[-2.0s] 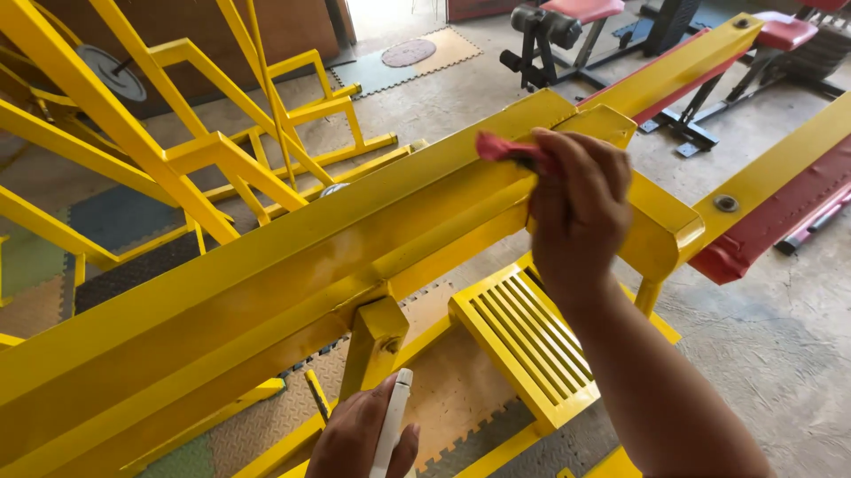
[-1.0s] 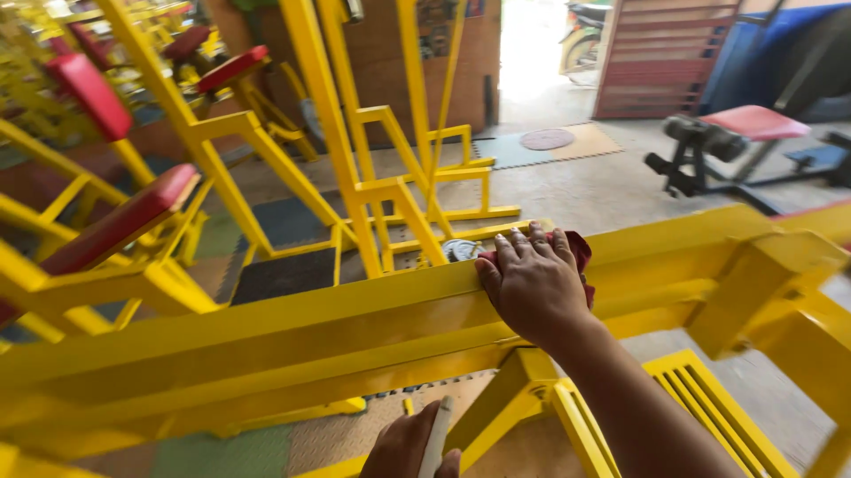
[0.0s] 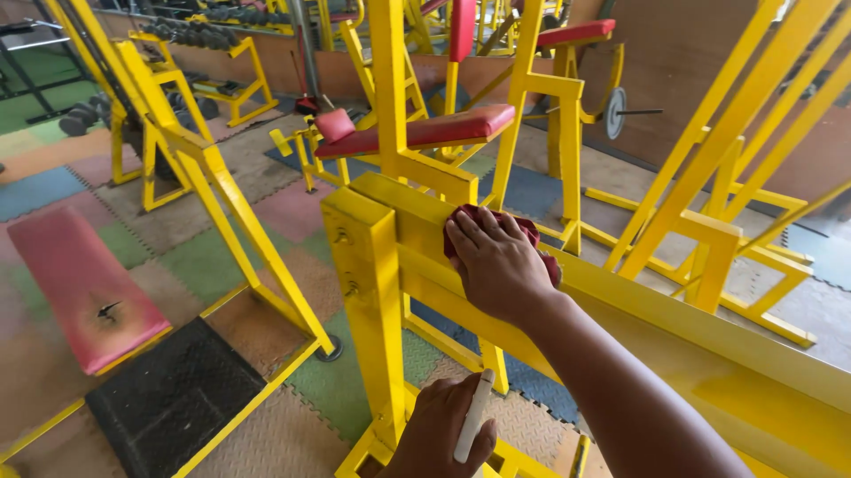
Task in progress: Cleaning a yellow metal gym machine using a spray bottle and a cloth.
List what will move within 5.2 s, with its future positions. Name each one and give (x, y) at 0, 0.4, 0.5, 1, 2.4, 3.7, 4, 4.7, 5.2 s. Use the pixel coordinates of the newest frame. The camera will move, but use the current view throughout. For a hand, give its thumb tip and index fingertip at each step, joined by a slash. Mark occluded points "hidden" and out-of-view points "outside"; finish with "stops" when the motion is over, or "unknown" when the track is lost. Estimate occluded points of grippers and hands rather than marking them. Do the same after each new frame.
red and black cloth: (512, 234) (473, 228) (474, 229) (479, 242) outside outside (671, 326) (467, 309) (437, 292)
spray bottle with white trigger head: (473, 418) (450, 422) (453, 424) (467, 431) outside (558, 461) (472, 423) (334, 416) (360, 411)
left hand: (491, 431)/(482, 376) (468, 434)/(460, 382) (467, 437)/(459, 385) (485, 442)/(480, 388) outside (581, 474)/(583, 412) (492, 433)/(496, 373) (351, 417)/(349, 365) (376, 419)/(379, 366)
right hand: (456, 263)/(453, 221) (418, 249)/(407, 208) (415, 250)/(408, 208) (466, 297)/(440, 260) outside (839, 465)/(826, 419) (616, 363)/(592, 318) (453, 351)/(433, 330) (423, 332)/(411, 308)

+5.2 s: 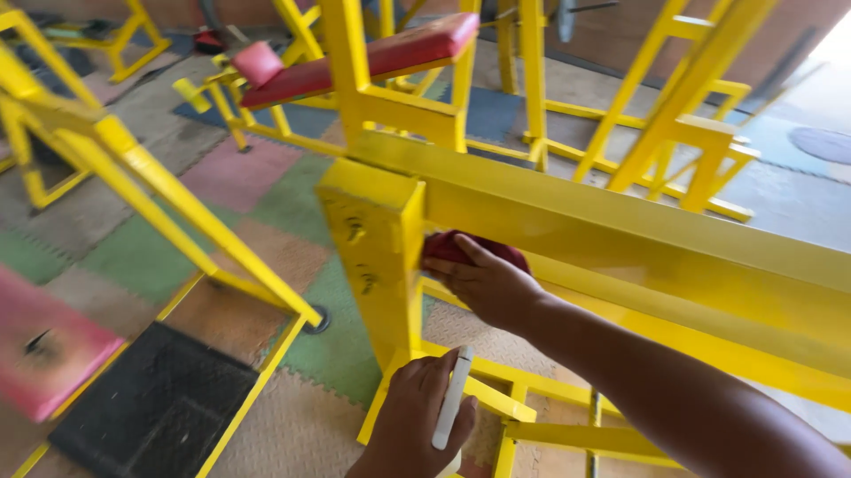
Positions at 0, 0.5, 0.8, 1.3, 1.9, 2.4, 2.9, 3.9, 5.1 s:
red and black cloth: (476, 254) (630, 301) (790, 356) outside outside outside outside outside outside
spray bottle with white trigger head: (451, 402) (553, 393) (625, 414) (774, 477) outside outside outside outside outside
left hand: (470, 406)/(456, 352) (574, 404)/(568, 346) (645, 428)/(645, 369) outside/(806, 433) outside outside outside outside outside
right hand: (471, 299)/(451, 275) (620, 339)/(575, 311) (757, 391)/(717, 356) outside outside outside outside outside outside

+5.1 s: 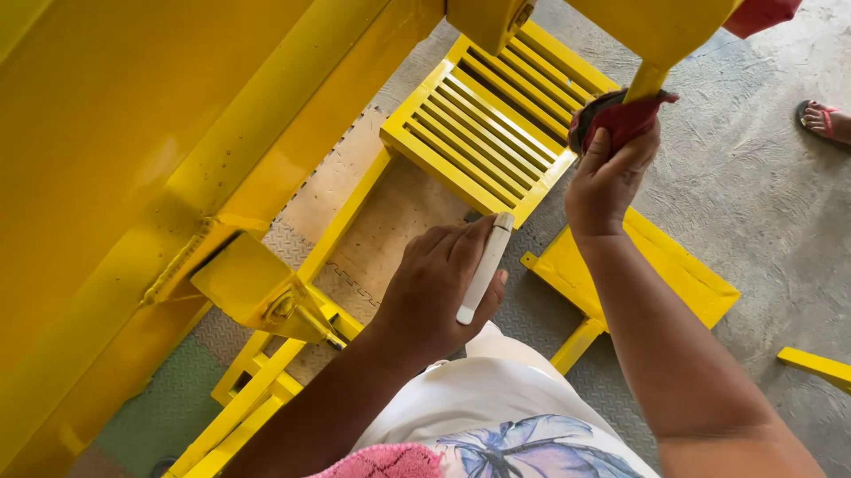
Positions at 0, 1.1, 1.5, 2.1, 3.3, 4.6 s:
red and black cloth: (618, 119) (539, 210) (388, 206) outside outside outside
spray bottle with white trigger head: (484, 271) (388, 369) outside outside outside outside
left hand: (500, 278)/(492, 219) (412, 374)/(392, 309) outside/(140, 454) outside outside outside
right hand: (605, 131)/(656, 109) (543, 205)/(555, 198) (434, 227)/(414, 200) outside outside outside

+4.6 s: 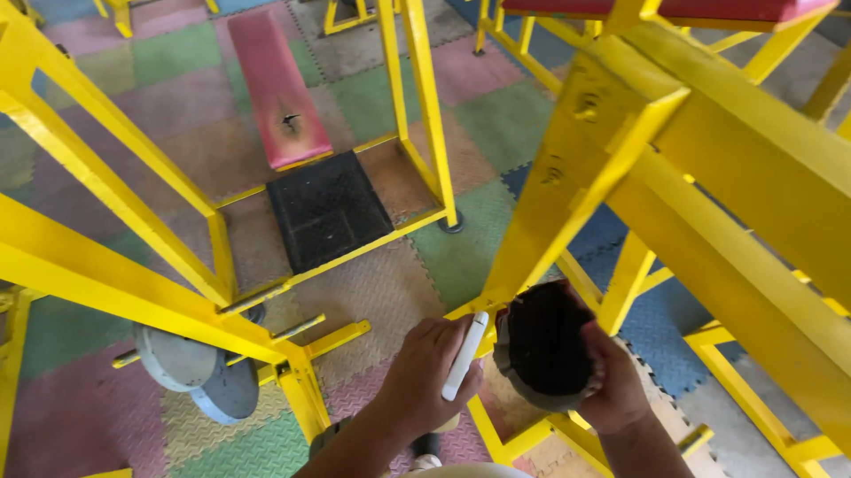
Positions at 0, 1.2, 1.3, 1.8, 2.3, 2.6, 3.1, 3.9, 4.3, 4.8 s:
red and black cloth: (545, 345) (375, 206) (374, 208) (373, 144) (395, 95) (416, 59) (465, 46) (516, 58) (564, 58) (594, 66)
spray bottle with white trigger head: (464, 358) (310, 234) (312, 235) (336, 170) (360, 111) (388, 78) (422, 35) (483, 28) (534, 27) (568, 40)
left hand: (476, 367)/(473, 319) (319, 242)/(314, 206) (322, 239)/(315, 203) (343, 175)/(335, 144) (366, 114)/(363, 87) (394, 84)/(397, 57) (427, 38)/(436, 18) (483, 33)/(502, 19) (531, 32)/(556, 22) (564, 45)/(591, 39)
right hand: (590, 327)/(572, 303) (391, 184)/(368, 191) (389, 181)/(367, 190) (378, 138)/(372, 142) (401, 89)/(396, 93) (422, 58)/(419, 57) (474, 33)/(467, 41) (530, 49)/(523, 55) (578, 53)/(575, 56) (603, 63)/(604, 70)

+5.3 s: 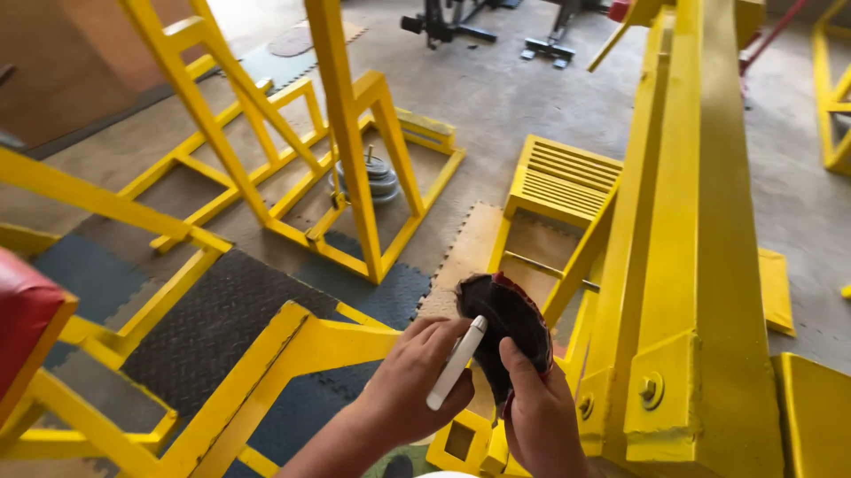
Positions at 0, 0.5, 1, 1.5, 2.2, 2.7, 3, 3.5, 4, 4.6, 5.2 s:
red and black cloth: (508, 332) (522, 369) (704, 397) (716, 413) (769, 257) (776, 264) (765, 270) (749, 278) (780, 243) (777, 206) (756, 211)
spray bottle with white trigger head: (456, 364) (461, 406) (587, 360) (628, 239) (675, 195) (702, 187) (708, 166) (717, 126) (745, 151) (745, 148) (682, 60)
left hand: (467, 378)/(471, 322) (484, 423)/(505, 352) (580, 372)/(662, 308) (605, 254)/(713, 222) (658, 209)/(738, 201) (677, 206)/(780, 187) (684, 181)/(777, 171) (691, 131)/(769, 134) (714, 158)/(804, 162) (740, 155)/(817, 167) (663, 73)/(731, 60)
right hand: (514, 340)/(500, 315) (527, 396)/(554, 332) (700, 422)/(692, 364) outside/(715, 464) (845, 253)/(818, 235) (765, 292)/(773, 274) unknown

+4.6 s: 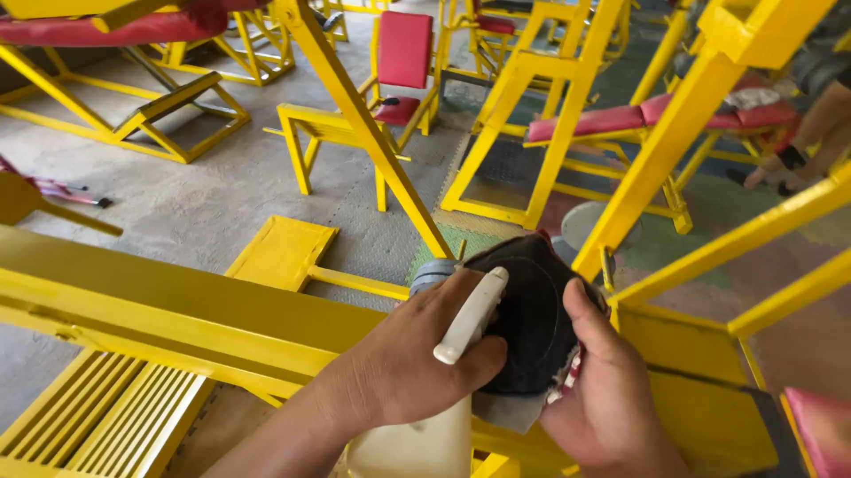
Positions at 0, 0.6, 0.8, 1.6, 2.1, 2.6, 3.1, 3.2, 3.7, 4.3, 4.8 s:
red and black cloth: (529, 325) (545, 347) (543, 395) outside outside outside outside outside outside (420, 367) (697, 444)
spray bottle with white trigger head: (459, 339) (265, 389) (188, 414) outside outside outside outside outside (243, 439) (210, 438) (221, 446)
left hand: (495, 355)/(499, 288) (302, 429)/(334, 336) (210, 464)/(266, 366) outside outside outside outside outside (289, 434)/(286, 329) (248, 450)/(258, 328) (255, 444)/(276, 350)
right hand: (577, 285)/(527, 262) (629, 331)/(592, 284) (609, 432)/(618, 352) outside outside outside outside outside outside (348, 393)/(378, 345) (631, 428)/(716, 414)

